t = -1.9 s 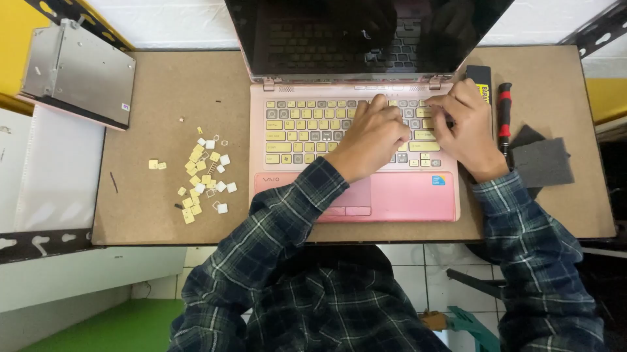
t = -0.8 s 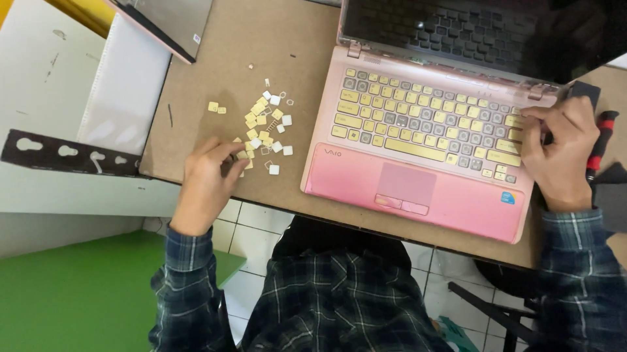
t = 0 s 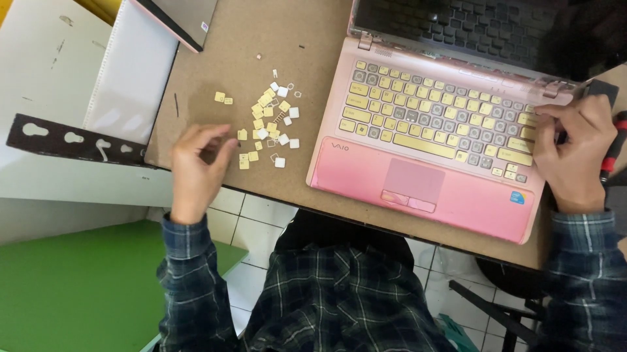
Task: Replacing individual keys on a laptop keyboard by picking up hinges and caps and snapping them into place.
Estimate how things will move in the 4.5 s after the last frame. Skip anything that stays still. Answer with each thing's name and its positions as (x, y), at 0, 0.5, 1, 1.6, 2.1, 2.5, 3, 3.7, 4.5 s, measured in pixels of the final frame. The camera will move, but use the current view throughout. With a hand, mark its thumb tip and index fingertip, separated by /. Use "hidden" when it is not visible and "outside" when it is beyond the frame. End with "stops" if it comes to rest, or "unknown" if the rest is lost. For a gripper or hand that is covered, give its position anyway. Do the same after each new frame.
small yellow keycap: (242, 134) (239, 130) (233, 125) (241, 110) (361, 89) (448, 106) (459, 106) (462, 105) hidden
left hand: (234, 144)/(231, 130) (239, 136)/(236, 132) (231, 130)/(232, 115) (235, 109)/(250, 105) (359, 94)/(364, 90) (442, 104)/(448, 110) (454, 112)/(462, 113) (454, 109)/(461, 110) (454, 122)/(459, 116)
right hand: (557, 111)/(538, 109) (555, 111)/(540, 110) (550, 113)/(541, 109) (549, 114)/(539, 111) (545, 114)/(541, 113) (551, 116)/(541, 116) (545, 118)/(534, 115) stops

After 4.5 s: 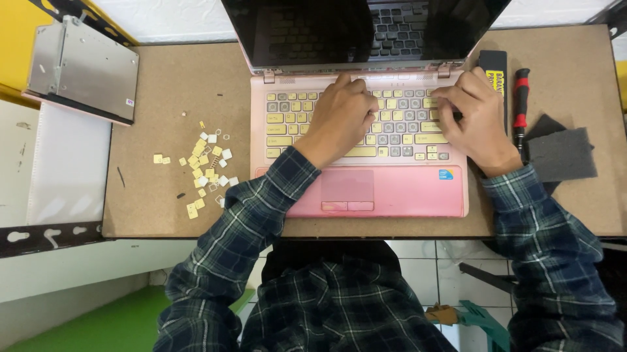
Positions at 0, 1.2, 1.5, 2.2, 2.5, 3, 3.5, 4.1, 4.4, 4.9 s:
white-backed keycap: hidden hidden hidden hidden hidden hidden (203, 178) (203, 178) (201, 178) (185, 169)
left hand: (368, 121)/(371, 115) (364, 128)/(374, 126) (361, 124)/(373, 129) (223, 120)/(240, 108) (188, 164)/(191, 147) (200, 166)/(205, 151) (186, 166)/(189, 156) (209, 184)/(200, 170) (206, 185)/(201, 176) (184, 174)/(182, 171)

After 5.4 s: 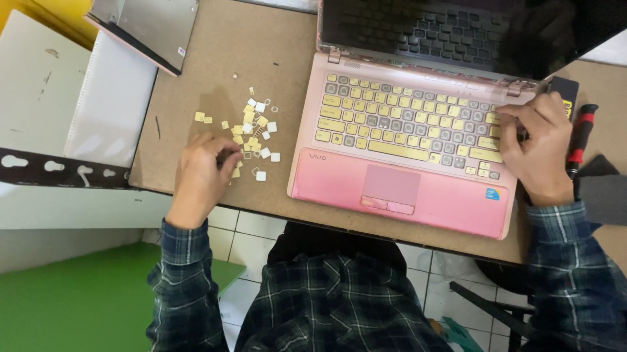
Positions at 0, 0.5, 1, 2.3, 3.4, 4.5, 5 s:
small yellow keycap: (208, 120) (208, 120) (208, 120) (208, 120) (336, 168) (472, 101) (493, 105)
square yellow keycap: (240, 152) (241, 148) (206, 138) (227, 151) stops
left hand: (240, 157)/(239, 154) (239, 155)/(239, 152) (200, 140)/(200, 131) (195, 129)/(202, 118) (331, 175)/(338, 162) (469, 106)/(473, 109) (466, 100)/(475, 102)
right hand: (508, 112)/(503, 108) (509, 112)/(502, 110) (507, 113)/(503, 111) (509, 113)/(501, 111) (508, 111)/(502, 112) (541, 105)/(535, 108) (532, 109)/(524, 107)

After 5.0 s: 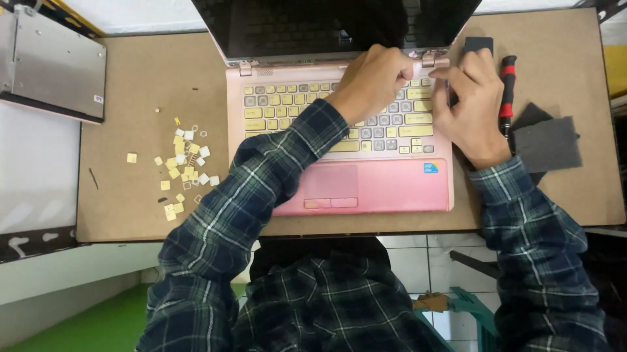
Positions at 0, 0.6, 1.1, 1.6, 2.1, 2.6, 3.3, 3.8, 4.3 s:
left hand: (383, 81)/(386, 82) (399, 91)/(395, 86) (392, 92)/(394, 86) (404, 93)/(391, 94) (383, 93)/(402, 83) (388, 92)/(392, 82) (369, 83)/(395, 78) (141, 116)/(175, 83) (187, 162)/(181, 153)
right hand: (443, 76)/(436, 76) (442, 77)/(437, 77) (439, 78)/(436, 77) (434, 79)/(432, 80) (415, 89)/(415, 82) (407, 93)/(416, 90) (423, 89)/(423, 76) (428, 84)/(425, 75) (427, 79)/(427, 72)

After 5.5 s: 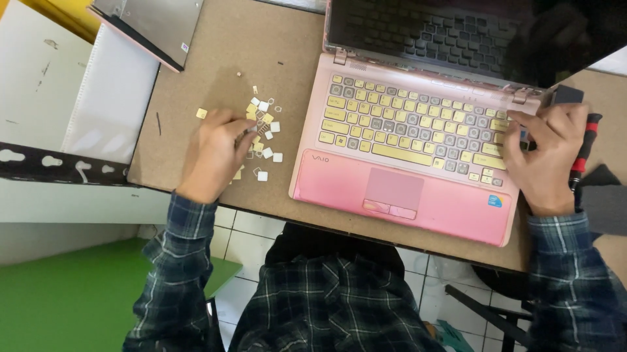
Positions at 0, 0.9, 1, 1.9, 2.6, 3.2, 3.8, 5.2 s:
square yellow keycap: (253, 128) (270, 145) (266, 143) (320, 165) (347, 160) (368, 156) (431, 137) hidden
left hand: (254, 134)/(253, 128) (263, 146)/(275, 136) (260, 143)/(275, 135) (315, 169)/(322, 160) (320, 175)/(327, 175) (365, 159)/(369, 153) (429, 134)/(426, 143) (410, 141)/(416, 144)

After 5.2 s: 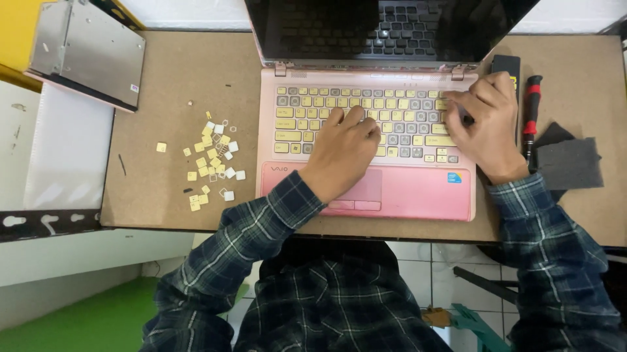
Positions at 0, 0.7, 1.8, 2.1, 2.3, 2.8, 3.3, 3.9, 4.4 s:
left hand: (361, 135)/(367, 136) (366, 133)/(371, 132) (373, 125)/(372, 132) (373, 137)/(377, 137) (370, 137)/(376, 133) (371, 140)/(376, 135) (365, 131)/(373, 133) (370, 136)/(373, 138) (366, 136)/(372, 137)

